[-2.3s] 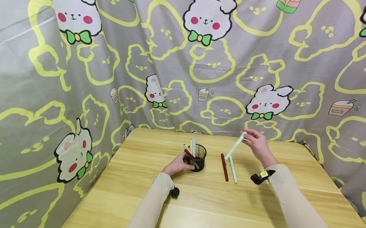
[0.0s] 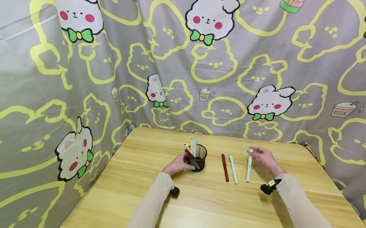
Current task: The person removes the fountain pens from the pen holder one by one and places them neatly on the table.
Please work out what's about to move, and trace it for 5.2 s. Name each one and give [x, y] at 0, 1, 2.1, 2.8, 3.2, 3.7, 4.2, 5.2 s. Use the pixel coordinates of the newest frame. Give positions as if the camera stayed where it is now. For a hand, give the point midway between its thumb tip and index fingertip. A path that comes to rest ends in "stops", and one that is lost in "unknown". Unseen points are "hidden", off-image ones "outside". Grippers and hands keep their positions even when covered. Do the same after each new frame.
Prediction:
pale green fountain pen: [249, 166] [244, 169] [240, 169] [239, 170] [239, 171] [238, 170] [238, 171] hidden
right hand: [251, 151] [246, 156] [242, 158] [240, 158] [240, 160] [240, 158] [231, 150] [204, 144]

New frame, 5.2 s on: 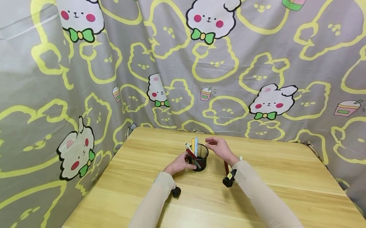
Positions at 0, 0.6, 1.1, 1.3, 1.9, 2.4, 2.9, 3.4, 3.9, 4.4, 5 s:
light blue fountain pen: [196, 151] [196, 151] [196, 152] [196, 151] [199, 152] [200, 152] [200, 152] [203, 150] [206, 146] [212, 141] [223, 139]
right hand: [205, 143] [200, 140] [198, 139] [198, 140] [202, 142] [204, 143] [205, 143] [209, 140] [215, 136] [223, 132] [236, 130]

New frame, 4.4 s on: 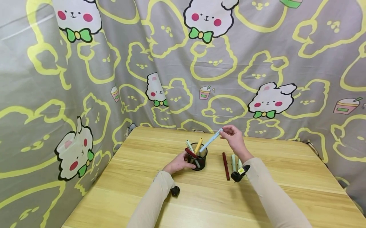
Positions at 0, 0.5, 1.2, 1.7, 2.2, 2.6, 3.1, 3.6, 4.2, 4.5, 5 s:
light blue fountain pen: [211, 140] [222, 138] [236, 143] [245, 152] [251, 159] [252, 162] [254, 165] [253, 166] stops
right hand: [222, 131] [234, 129] [246, 131] [251, 137] [255, 143] [256, 147] [258, 150] [256, 151] [255, 152] [253, 152] [252, 153]

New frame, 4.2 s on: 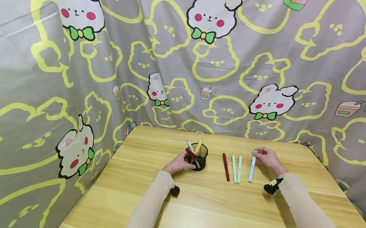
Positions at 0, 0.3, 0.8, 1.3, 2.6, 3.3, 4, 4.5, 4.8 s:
right hand: [255, 153] [254, 153] [252, 154] [250, 157] [248, 160] [249, 155] [232, 147] [216, 143] [210, 141]

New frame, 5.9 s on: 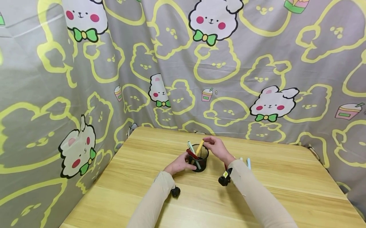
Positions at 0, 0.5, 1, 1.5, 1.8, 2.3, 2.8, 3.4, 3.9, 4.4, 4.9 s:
yellow fountain pen: [198, 151] [198, 151] [199, 152] [201, 153] [203, 151] [208, 147] [214, 145] [224, 144] [239, 149] [249, 157] [260, 163]
right hand: [204, 142] [203, 143] [204, 144] [208, 144] [211, 141] [217, 139] [225, 137] [236, 135] [249, 136] [254, 142] [262, 146]

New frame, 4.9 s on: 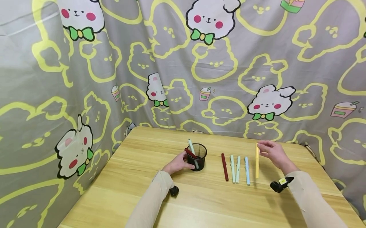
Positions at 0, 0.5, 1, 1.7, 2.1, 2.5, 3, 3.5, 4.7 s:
yellow fountain pen: [257, 161] [261, 168] [258, 170] [257, 170] [256, 170] stops
right hand: [259, 145] [262, 153] [259, 155] [259, 155] [258, 156] [257, 157] [257, 158] stops

